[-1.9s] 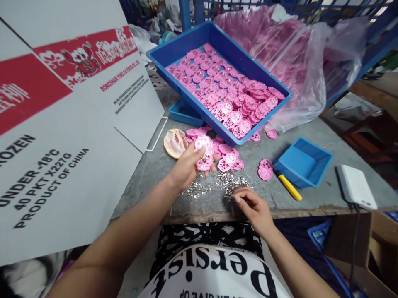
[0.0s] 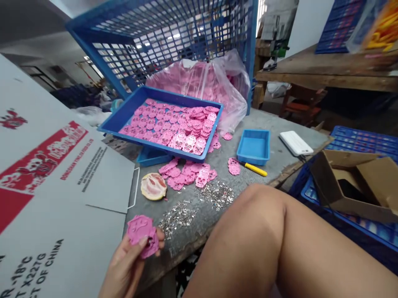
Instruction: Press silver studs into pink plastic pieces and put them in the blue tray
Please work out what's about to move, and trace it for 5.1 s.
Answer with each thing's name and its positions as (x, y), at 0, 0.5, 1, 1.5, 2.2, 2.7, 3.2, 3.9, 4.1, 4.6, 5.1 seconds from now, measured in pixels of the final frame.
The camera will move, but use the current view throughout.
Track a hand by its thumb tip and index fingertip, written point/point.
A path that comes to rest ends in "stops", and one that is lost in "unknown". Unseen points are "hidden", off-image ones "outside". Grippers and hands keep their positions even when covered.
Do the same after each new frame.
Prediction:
pink plastic piece: (142, 235) (145, 247) (164, 243) (175, 228) (190, 214) (192, 216) (191, 217) (192, 217) (194, 216) (191, 216) (178, 228)
left hand: (153, 233)/(152, 227) (156, 247)/(156, 242) (174, 242)/(173, 238) (182, 225)/(181, 220) (195, 213)/(194, 208) (201, 216)/(197, 210) (202, 218)/(196, 211) (205, 221)/(196, 214) (205, 222)/(196, 214) (203, 219)/(193, 214) (187, 226)/(182, 225)

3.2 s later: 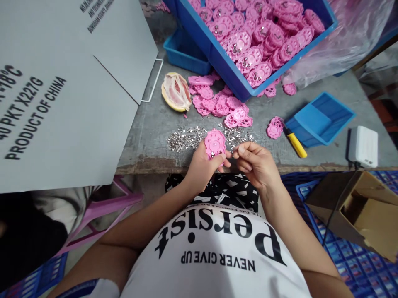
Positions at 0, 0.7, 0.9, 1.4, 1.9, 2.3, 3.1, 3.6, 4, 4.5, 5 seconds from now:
pink plastic piece: (215, 147) (216, 147) (217, 148) (212, 146) (192, 148) (177, 148) (178, 149) (179, 147) (188, 143) (191, 143) (190, 139)
left hand: (228, 154)/(222, 145) (229, 159)/(221, 147) (227, 159)/(219, 147) (225, 156)/(216, 145) (203, 152)/(196, 148) (187, 149)/(181, 146) (187, 150)/(182, 145) (192, 150)/(185, 144) (208, 145)/(200, 141) (212, 146)/(204, 141) (212, 146)/(198, 139)
right hand: (237, 148)/(238, 152) (232, 156)/(231, 149) (232, 157)/(230, 151) (226, 157)/(227, 159) (250, 136)/(249, 137) (208, 136)/(207, 135) (204, 132)/(201, 132) (199, 133)/(204, 130) (202, 141)/(208, 137) (211, 142)/(212, 138) (212, 143)/(214, 143)

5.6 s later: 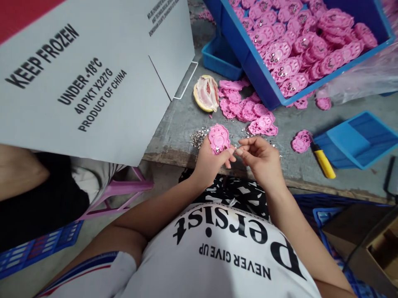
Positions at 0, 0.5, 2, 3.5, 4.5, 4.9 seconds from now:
pink plastic piece: (220, 139) (216, 138) (227, 140) hidden hidden hidden
pink plastic piece: (302, 142) (302, 142) (302, 142) (302, 142) (300, 139) (296, 130)
left hand: (235, 149)/(224, 139) (236, 148)/(222, 140) (233, 140)/(232, 132) unknown
right hand: (234, 150)/(239, 144) (232, 148)/(237, 154) (247, 147)/(250, 147) (295, 158)/(292, 158) (290, 149)/(293, 145) (307, 135)/(302, 138)

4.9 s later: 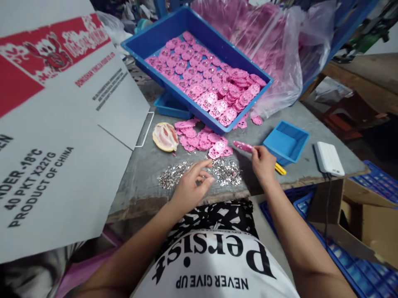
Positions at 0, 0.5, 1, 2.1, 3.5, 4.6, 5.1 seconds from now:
pink plastic piece: (244, 147) (195, 184) (187, 192) (186, 174) (194, 176) stops
left hand: (210, 177)/(212, 160) (195, 189)/(200, 179) (191, 188)/(194, 186) (201, 179)/(189, 174) (185, 174)/(198, 163) (188, 178)/(192, 163) (187, 176)/(194, 162)
right hand: (251, 150)/(250, 152) (216, 175)/(218, 179) (211, 167)/(212, 170) (202, 183)/(205, 183) (201, 182)/(204, 187) (202, 183)/(204, 189) (201, 184)/(204, 190)

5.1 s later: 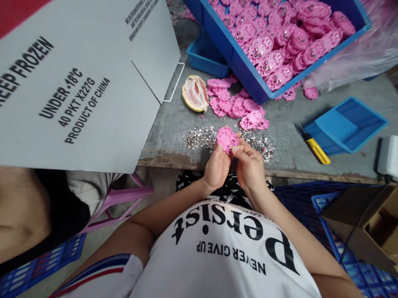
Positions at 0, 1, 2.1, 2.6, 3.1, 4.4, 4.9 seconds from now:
pink plastic piece: (228, 140) (227, 139) (224, 138) (225, 139) (228, 139) (193, 148) (201, 145)
left hand: (218, 138)/(226, 126) (219, 139)/(222, 127) (224, 145)/(220, 125) (227, 145)/(227, 126) (232, 147)/(233, 128) (198, 148)/(198, 142) (208, 149)/(207, 141)

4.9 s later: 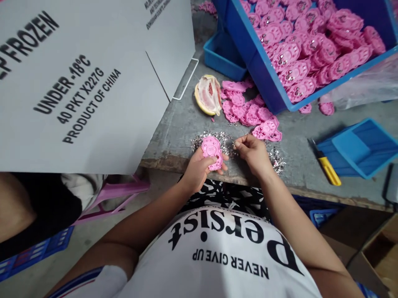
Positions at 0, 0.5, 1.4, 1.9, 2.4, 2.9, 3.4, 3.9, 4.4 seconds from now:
pink plastic piece: (212, 153) (216, 148) (228, 159) (241, 156) (244, 157) (242, 162) (251, 164) stops
left hand: (220, 159)/(218, 149) (226, 156)/(222, 145) (237, 166)/(233, 156) (261, 168)/(248, 158) (253, 174)/(246, 160) (255, 157)/(248, 159) (258, 148)/(257, 154) stops
right hand: (234, 142)/(236, 145) (236, 147)/(236, 145) (263, 151)/(262, 155) (258, 164)/(255, 167) (253, 171)/(254, 174) (260, 167)/(256, 170) (254, 166)/(257, 175) (253, 168)/(255, 174) (251, 166)/(254, 172)

